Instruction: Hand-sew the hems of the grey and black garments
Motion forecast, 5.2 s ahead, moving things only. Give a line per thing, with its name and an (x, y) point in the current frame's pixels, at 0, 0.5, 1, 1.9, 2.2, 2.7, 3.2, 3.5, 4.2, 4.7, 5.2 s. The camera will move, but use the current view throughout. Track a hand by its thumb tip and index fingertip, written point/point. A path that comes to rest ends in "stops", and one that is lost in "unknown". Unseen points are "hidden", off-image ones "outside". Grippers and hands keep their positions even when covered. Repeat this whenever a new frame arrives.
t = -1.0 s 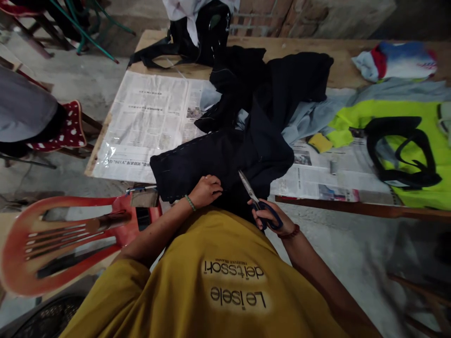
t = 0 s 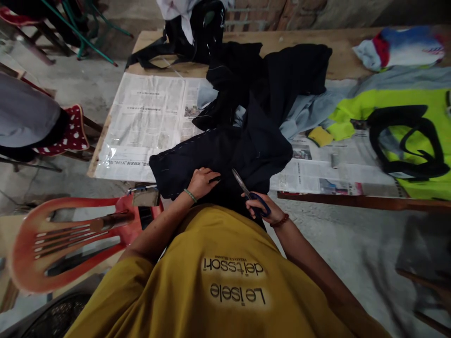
blue-handled scissors: (249, 195) (248, 195) (247, 195) (248, 195) (248, 195) (248, 194) (247, 194) (247, 194) (250, 197) (234, 194) (233, 193)
left hand: (217, 180)/(220, 175) (218, 178)/(220, 181) (220, 179)/(221, 181) (221, 178)/(222, 182) (213, 174)/(215, 177) (218, 174)/(220, 179) (220, 180)/(223, 182) (226, 184)/(229, 186) (211, 164)/(210, 170) (211, 168)/(209, 169) (211, 168)/(208, 168)
right hand: (247, 202)/(242, 196) (246, 199)/(240, 194) (246, 199)/(241, 195) (245, 200)/(241, 196) (245, 200)/(241, 195) (245, 200)/(241, 196) (245, 201)/(241, 196) (242, 201)/(240, 197) (247, 206)/(242, 197) (236, 200)/(228, 198) (237, 199)/(228, 199)

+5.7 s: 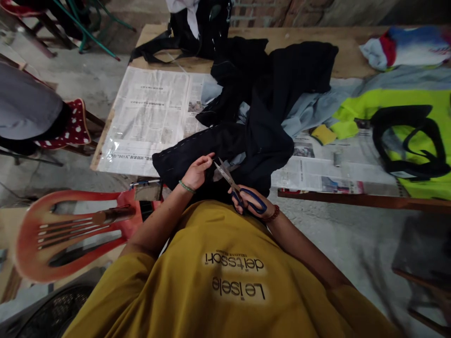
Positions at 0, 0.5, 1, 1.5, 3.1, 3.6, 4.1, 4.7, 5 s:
blue-handled scissors: (235, 187) (232, 183) (232, 182) (233, 171) (313, 168) hidden hidden (317, 172) (317, 172)
left hand: (213, 162)/(209, 163) (212, 160)/(208, 162) (211, 159)/(207, 161) (208, 159)/(204, 161) (167, 169)/(167, 171) (160, 193)/(163, 197) (185, 164)/(189, 164) (198, 181)/(201, 178) (203, 177)/(206, 178)
right hand: (239, 191)/(229, 192) (239, 187)/(228, 190) (240, 186)/(228, 189) (236, 173)/(226, 174) (300, 172)/(307, 167) unknown

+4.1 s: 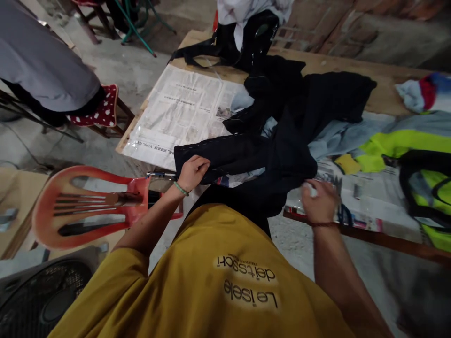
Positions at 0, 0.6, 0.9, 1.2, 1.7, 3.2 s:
left hand: (207, 164)/(210, 164) (215, 183)/(218, 181) (220, 180)/(222, 182) (222, 183)/(221, 183) (222, 183)/(223, 184) (191, 202)/(190, 203)
right hand: (288, 179)/(285, 176) (230, 167)/(226, 164) stops

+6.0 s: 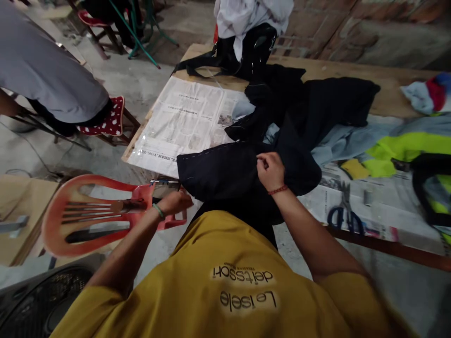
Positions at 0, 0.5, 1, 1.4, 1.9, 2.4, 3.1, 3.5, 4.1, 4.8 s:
blue-handled scissors: (345, 207) (345, 207) (345, 207) (345, 207) (345, 207) (345, 207) (345, 207) (349, 217) (358, 232) (261, 215)
black garment: (283, 133) (285, 133) (287, 129) (291, 133) stops
right hand: (258, 161)/(253, 158) (262, 142)/(258, 140) (311, 96)/(305, 99) (266, 183)/(261, 182) (263, 183)/(260, 183) (263, 183)/(259, 183) (338, 205)/(340, 197) unknown

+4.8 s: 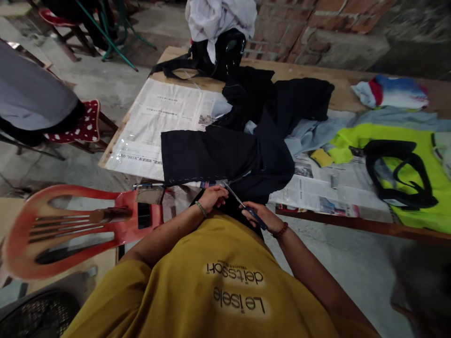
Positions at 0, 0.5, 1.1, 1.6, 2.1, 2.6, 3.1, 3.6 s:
blue-handled scissors: (244, 207) (313, 207) (324, 193) stops
left hand: (232, 190)/(228, 194) (188, 203)/(186, 209) (196, 175)/(198, 176) (199, 178)/(202, 179) (197, 175)/(201, 178) (195, 177)/(198, 179) (200, 179)/(202, 181) (199, 177)/(201, 180)
right hand: (240, 212)/(240, 210) (303, 203)/(311, 202) (278, 177)/(273, 174) (237, 168)/(231, 164) stops

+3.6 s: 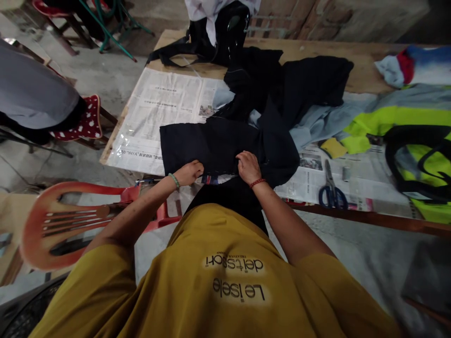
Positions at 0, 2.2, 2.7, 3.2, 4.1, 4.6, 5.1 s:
black garment: (266, 115) (266, 117) (266, 116) (263, 115) (257, 114) (250, 115) (268, 115)
right hand: (240, 162)/(233, 157) (264, 149)/(257, 146) (289, 152)/(292, 152) (310, 134)/(312, 138) (269, 146)/(271, 140) (247, 144)/(252, 143) (304, 129)/(300, 129)

